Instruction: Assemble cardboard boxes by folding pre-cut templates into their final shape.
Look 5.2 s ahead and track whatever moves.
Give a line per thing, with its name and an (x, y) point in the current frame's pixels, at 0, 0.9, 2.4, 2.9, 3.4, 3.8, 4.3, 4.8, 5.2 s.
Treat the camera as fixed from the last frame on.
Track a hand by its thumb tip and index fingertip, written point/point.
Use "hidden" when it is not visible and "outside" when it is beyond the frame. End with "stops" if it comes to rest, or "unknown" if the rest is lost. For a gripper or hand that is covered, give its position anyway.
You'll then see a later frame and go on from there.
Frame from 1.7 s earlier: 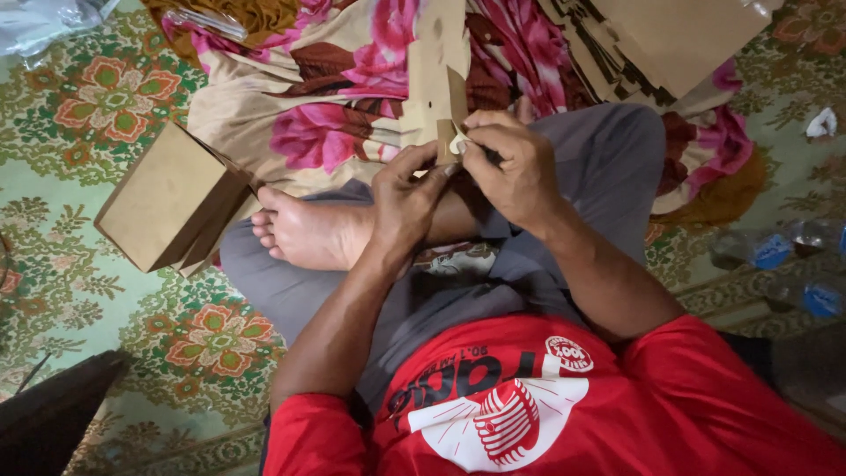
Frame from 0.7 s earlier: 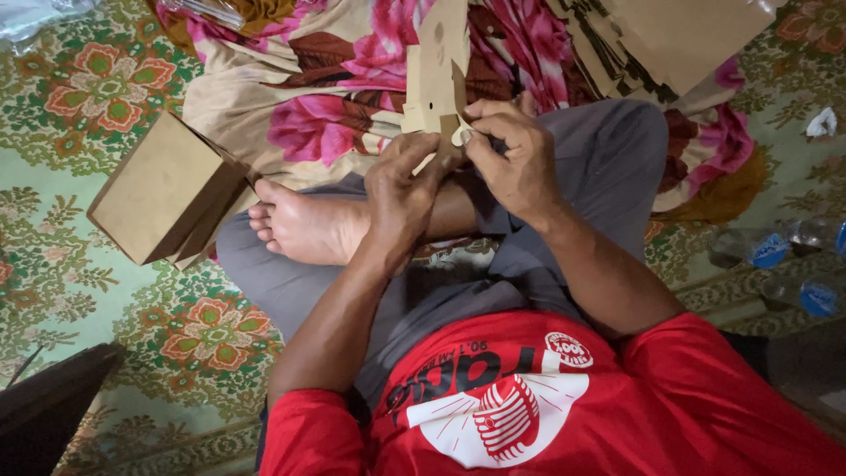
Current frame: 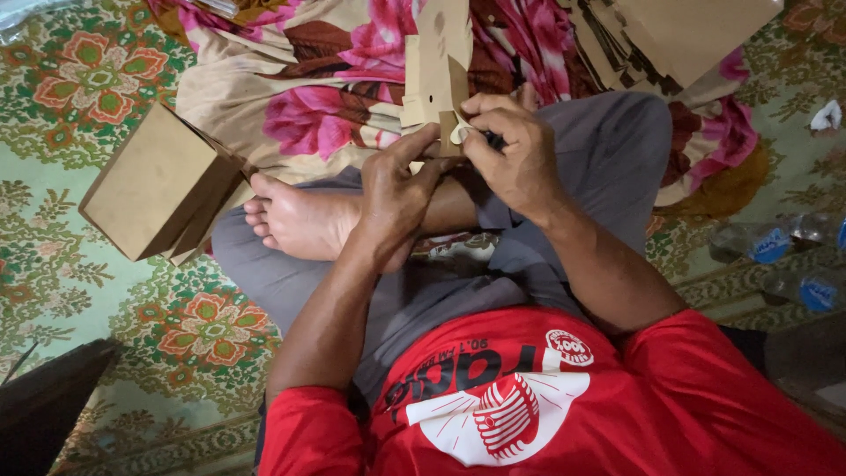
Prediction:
brown cardboard box template: (439, 69) (429, 66) (429, 78) (395, 95) (391, 91) (378, 93) stops
left hand: (450, 162)/(442, 127) (456, 156)/(451, 129) (444, 156)/(437, 157) (411, 153)/(415, 161) (408, 151)/(415, 162) (403, 149)/(410, 159) (402, 150)/(410, 163) stops
right hand: (462, 129)/(466, 126) (468, 128)/(472, 129) (460, 137)/(467, 146) (431, 159)/(433, 160) (434, 147)/(436, 148) (429, 146)/(427, 142) (422, 152)/(423, 150) (422, 151)/(417, 146) (417, 159)/(414, 154)

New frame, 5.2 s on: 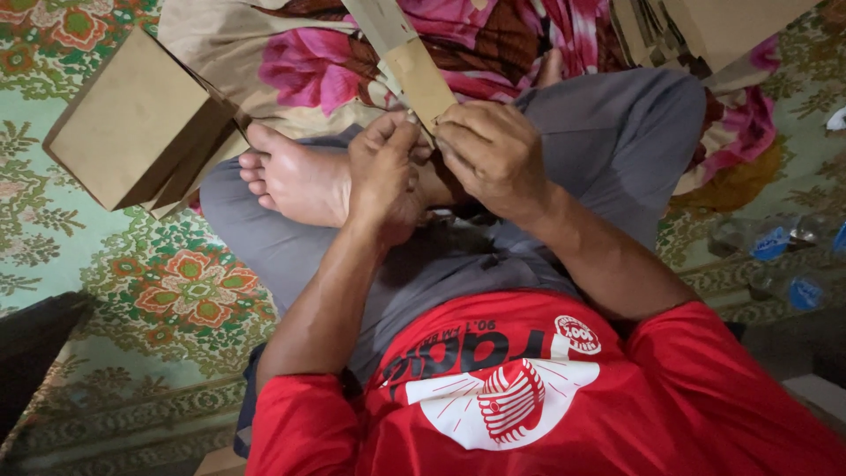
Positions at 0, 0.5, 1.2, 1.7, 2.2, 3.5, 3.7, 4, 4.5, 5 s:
brown cardboard box template: (403, 56) (409, 59) (406, 57) (406, 59) (392, 79) (408, 78) (408, 75) (409, 75) (373, 71) (368, 91)
left hand: (415, 126)/(425, 131) (433, 140)/(442, 123) (446, 139)/(444, 126) (440, 145)/(442, 134) (431, 138)/(442, 133) (434, 134)/(440, 137) (434, 132)/(438, 136) (434, 126)/(437, 133) (433, 130)/(448, 119) (436, 130)/(438, 118)
right hand: (438, 133)/(436, 128) (455, 119)/(447, 117) (466, 118)/(456, 110) (466, 119)/(458, 115) (459, 128)/(442, 122) (447, 122)/(450, 125) (446, 122)/(450, 124) (430, 141)/(451, 95) (452, 136)/(460, 88) (452, 140)/(453, 96)

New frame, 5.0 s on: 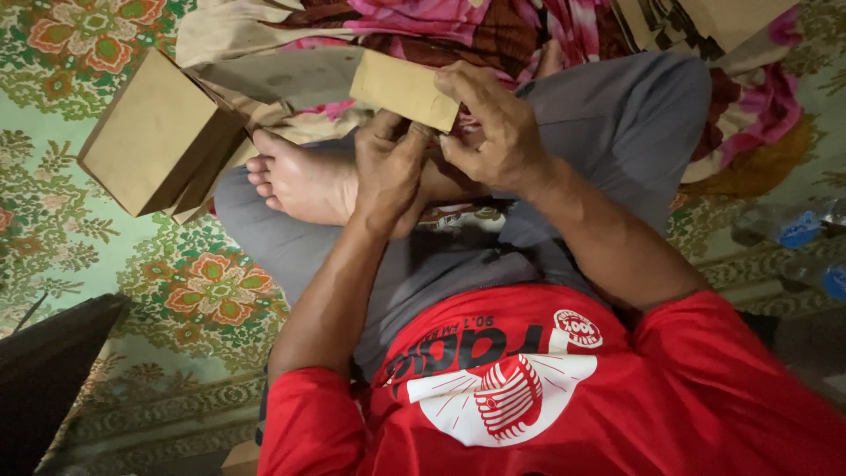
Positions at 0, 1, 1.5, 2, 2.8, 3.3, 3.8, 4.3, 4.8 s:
brown cardboard box template: (360, 82) (367, 69) (389, 64) (403, 88) (401, 90) (378, 94) (370, 91) (364, 92) (393, 101)
left hand: (428, 116)/(430, 105) (413, 117)/(414, 95) (429, 125)/(437, 116) (448, 147)/(454, 146) (430, 147)/(435, 121) (420, 117)/(426, 118) (392, 101)/(396, 92) (395, 98)/(392, 85) (449, 92)/(437, 75)
right hand: (446, 127)/(442, 81) (417, 127)/(430, 87) (445, 129)/(451, 73) (446, 111)/(471, 64) (443, 120)/(463, 101) (428, 117)/(442, 120) (424, 123)/(428, 112) (440, 113)/(436, 107) (463, 88)/(469, 86)

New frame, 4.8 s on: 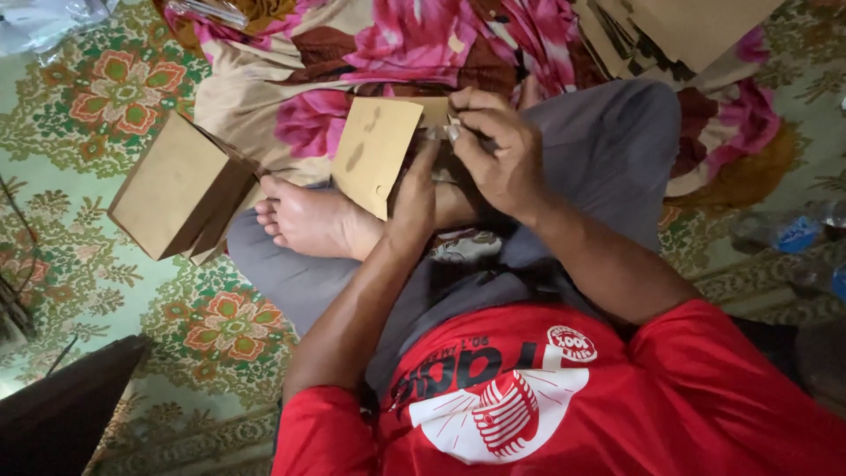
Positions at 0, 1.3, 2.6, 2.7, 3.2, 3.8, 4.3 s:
brown cardboard box template: (390, 140) (364, 148) (354, 152) (358, 151) (373, 155) (375, 146) (369, 145)
left hand: (443, 128)/(431, 113) (376, 148)/(388, 127) (388, 162)/(367, 146) (399, 173)/(394, 157) (421, 161)/(416, 153) (416, 150)/(419, 135) (420, 147)/(424, 135)
right hand: (450, 125)/(456, 123) (438, 169)/(444, 172) (446, 168)/(439, 165) (450, 159)/(441, 151) (445, 138)/(450, 135) (444, 143)/(440, 138) (437, 148)/(439, 138)

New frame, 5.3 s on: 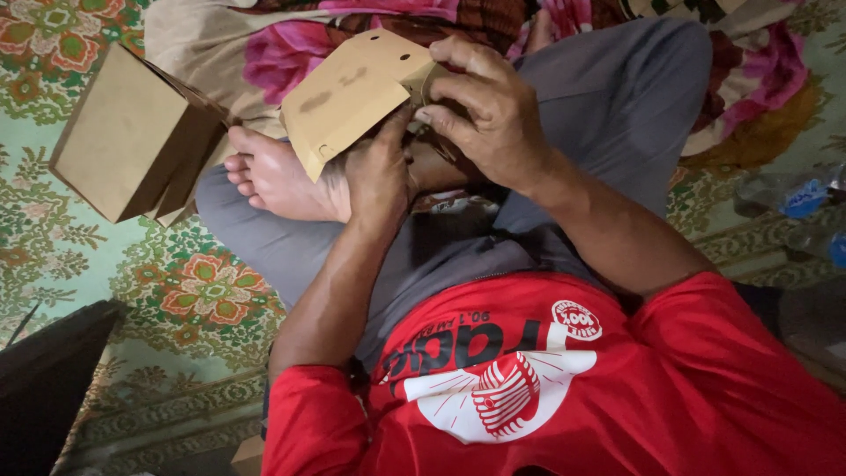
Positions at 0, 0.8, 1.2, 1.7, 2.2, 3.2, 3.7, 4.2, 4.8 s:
left hand: (410, 134)/(412, 101) (396, 99)/(389, 90) (404, 120)/(409, 99) (401, 107)/(388, 92) (397, 105)/(391, 95) (403, 106)/(394, 87) (411, 109)/(407, 99) (408, 120)/(410, 103) (403, 105)/(398, 111)
right hand: (422, 101)/(434, 93) (411, 109)/(443, 74) (415, 102)/(429, 50) (418, 106)/(428, 50) (420, 101)/(429, 48) (430, 88)/(429, 55) (425, 88)/(426, 61) stops

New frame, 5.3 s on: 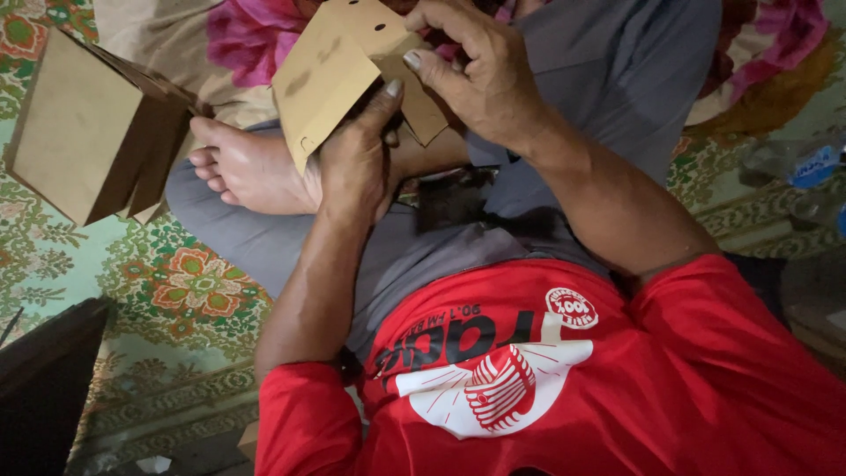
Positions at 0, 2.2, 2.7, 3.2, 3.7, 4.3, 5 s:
brown cardboard box template: (348, 73) hidden hidden hidden (405, 101) (387, 117) (382, 122)
left hand: (395, 83)/(393, 71) (255, 129)/(227, 73) (294, 125)/(282, 104) (294, 151)/(288, 139) (353, 98)/(403, 87) (397, 112)/(402, 135) (342, 95)/(337, 68)

